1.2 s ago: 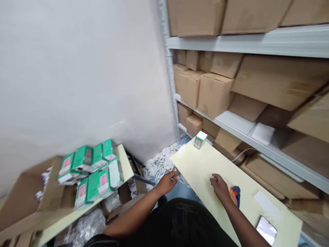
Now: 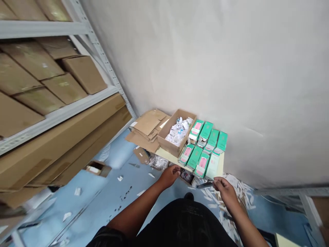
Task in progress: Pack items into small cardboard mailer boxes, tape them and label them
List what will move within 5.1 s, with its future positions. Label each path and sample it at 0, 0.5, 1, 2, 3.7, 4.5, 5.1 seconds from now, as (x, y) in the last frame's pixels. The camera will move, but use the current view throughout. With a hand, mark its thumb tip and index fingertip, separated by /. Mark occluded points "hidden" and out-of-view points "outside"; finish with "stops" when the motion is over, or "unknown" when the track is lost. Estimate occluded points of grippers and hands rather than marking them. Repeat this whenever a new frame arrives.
small cardboard mailer box: (148, 122) (148, 122) (147, 120) (143, 110) outside outside outside
left hand: (179, 172)/(180, 169) (151, 144)/(151, 141) (149, 132)/(147, 126) (130, 106)/(136, 107) outside outside outside
right hand: (215, 180)/(213, 180) (192, 148)/(191, 149) (172, 139)/(174, 141) (157, 125)/(166, 119) outside unknown

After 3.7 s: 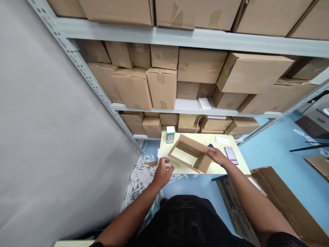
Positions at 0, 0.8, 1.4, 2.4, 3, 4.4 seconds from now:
orange and blue tape dispenser: (211, 147) (211, 147) (211, 147) (211, 147) (211, 147) (188, 146)
small cardboard mailer box: (189, 154) (202, 147) (194, 147) (194, 145) (193, 146) (186, 150)
left hand: (174, 165)/(171, 161) (190, 156)/(189, 149) (187, 155)/(186, 153) (186, 145)/(184, 138) (185, 147)/(185, 150) (182, 141)/(184, 146)

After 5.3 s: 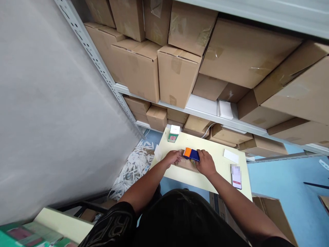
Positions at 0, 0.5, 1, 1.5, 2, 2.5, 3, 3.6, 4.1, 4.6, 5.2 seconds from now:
orange and blue tape dispenser: (191, 154) (192, 155) (196, 159) (196, 160) (194, 160) (195, 159) (221, 171) (216, 179) (218, 177) (214, 174) (217, 175)
small cardboard mailer box: (186, 163) (189, 165) (187, 162) (187, 159) (187, 159) (193, 162) (196, 161) (196, 161) (197, 160) (194, 160) (197, 157)
left hand: (182, 150)/(181, 156) (188, 152)/(188, 155) (180, 151)/(181, 154) (174, 152)/(175, 156) (178, 154)/(176, 153) (189, 166)/(190, 151) (189, 166)/(190, 151) (189, 166)/(190, 151) (187, 161)/(190, 151) (183, 152)/(182, 151) (182, 157)/(182, 154)
right hand: (198, 161)/(196, 150) (198, 162)/(196, 151) (203, 165)/(202, 155) (202, 167)/(202, 157) (200, 166)/(200, 157) (205, 165)/(203, 154) (229, 179)/(227, 166) (218, 180)/(218, 177) (223, 178)/(224, 177) (218, 171)/(219, 169) (213, 168)/(206, 167)

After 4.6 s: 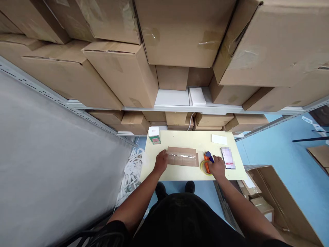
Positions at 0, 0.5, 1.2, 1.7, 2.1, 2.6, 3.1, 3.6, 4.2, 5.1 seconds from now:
small cardboard mailer box: (182, 157) (182, 154) (181, 160) (181, 167) (185, 169) (185, 176) outside outside outside outside
left hand: (168, 153)/(168, 151) (166, 159)/(167, 155) (170, 151)/(170, 155) (167, 166)/(165, 164) (168, 171)/(167, 169) (174, 197)/(171, 184) outside outside unknown
right hand: (208, 160)/(209, 157) (199, 160)/(195, 160) unknown

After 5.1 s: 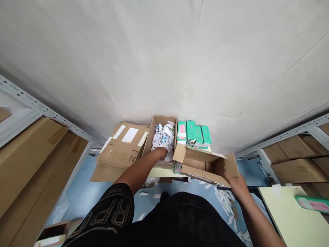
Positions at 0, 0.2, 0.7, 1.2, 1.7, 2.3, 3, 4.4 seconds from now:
small cardboard mailer box: (205, 165) (204, 164) (202, 161) (203, 164) (232, 174) (311, 224) outside hidden
green and white product box: (313, 204) (313, 204) (313, 204) (313, 204) (313, 204) (313, 204) (313, 204) outside
wad of crumpled white paper: (164, 149) (162, 147) (154, 139) (196, 161) (223, 167) (302, 217) (325, 228) hidden
left hand: (166, 163)/(167, 158) (161, 154)/(162, 152) (157, 140)/(156, 139) (192, 164)/(197, 157) (212, 159)/(203, 142) (299, 210)/(286, 210) (324, 195)/(315, 191) outside
right hand: (223, 172)/(223, 174) (222, 171)/(223, 171) (220, 167)/(220, 168) (219, 170)/(219, 170) (252, 191)/(249, 193) outside outside unknown

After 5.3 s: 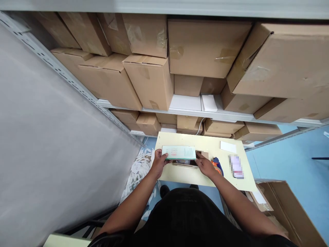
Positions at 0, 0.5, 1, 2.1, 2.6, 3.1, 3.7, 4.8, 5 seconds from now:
small cardboard mailer box: (186, 161) (186, 158) (188, 159) (191, 158) (192, 158) (189, 161) stops
green and white product box: (179, 152) (184, 156) (190, 157) (193, 153) (190, 152) (190, 152) (190, 152) hidden hidden
left hand: (167, 153)/(163, 153) (173, 155)/(167, 153) (179, 155)/(177, 151) (180, 157)/(174, 151) (180, 160)/(179, 149) (177, 161)/(175, 148) (178, 148)/(176, 150) (180, 158)/(180, 159) (180, 160)/(182, 161)
right hand: (196, 161)/(195, 165) (196, 167)/(195, 151) (196, 165)/(201, 154) (201, 163)/(204, 154) (206, 161)/(208, 159) (203, 165)/(204, 161) (202, 174)/(199, 163) (217, 170)/(221, 166) (217, 171)/(219, 169)

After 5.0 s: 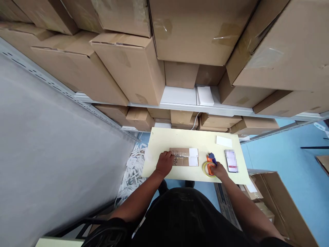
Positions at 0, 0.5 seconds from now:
right hand: (212, 167)/(215, 165) (210, 162)/(211, 153)

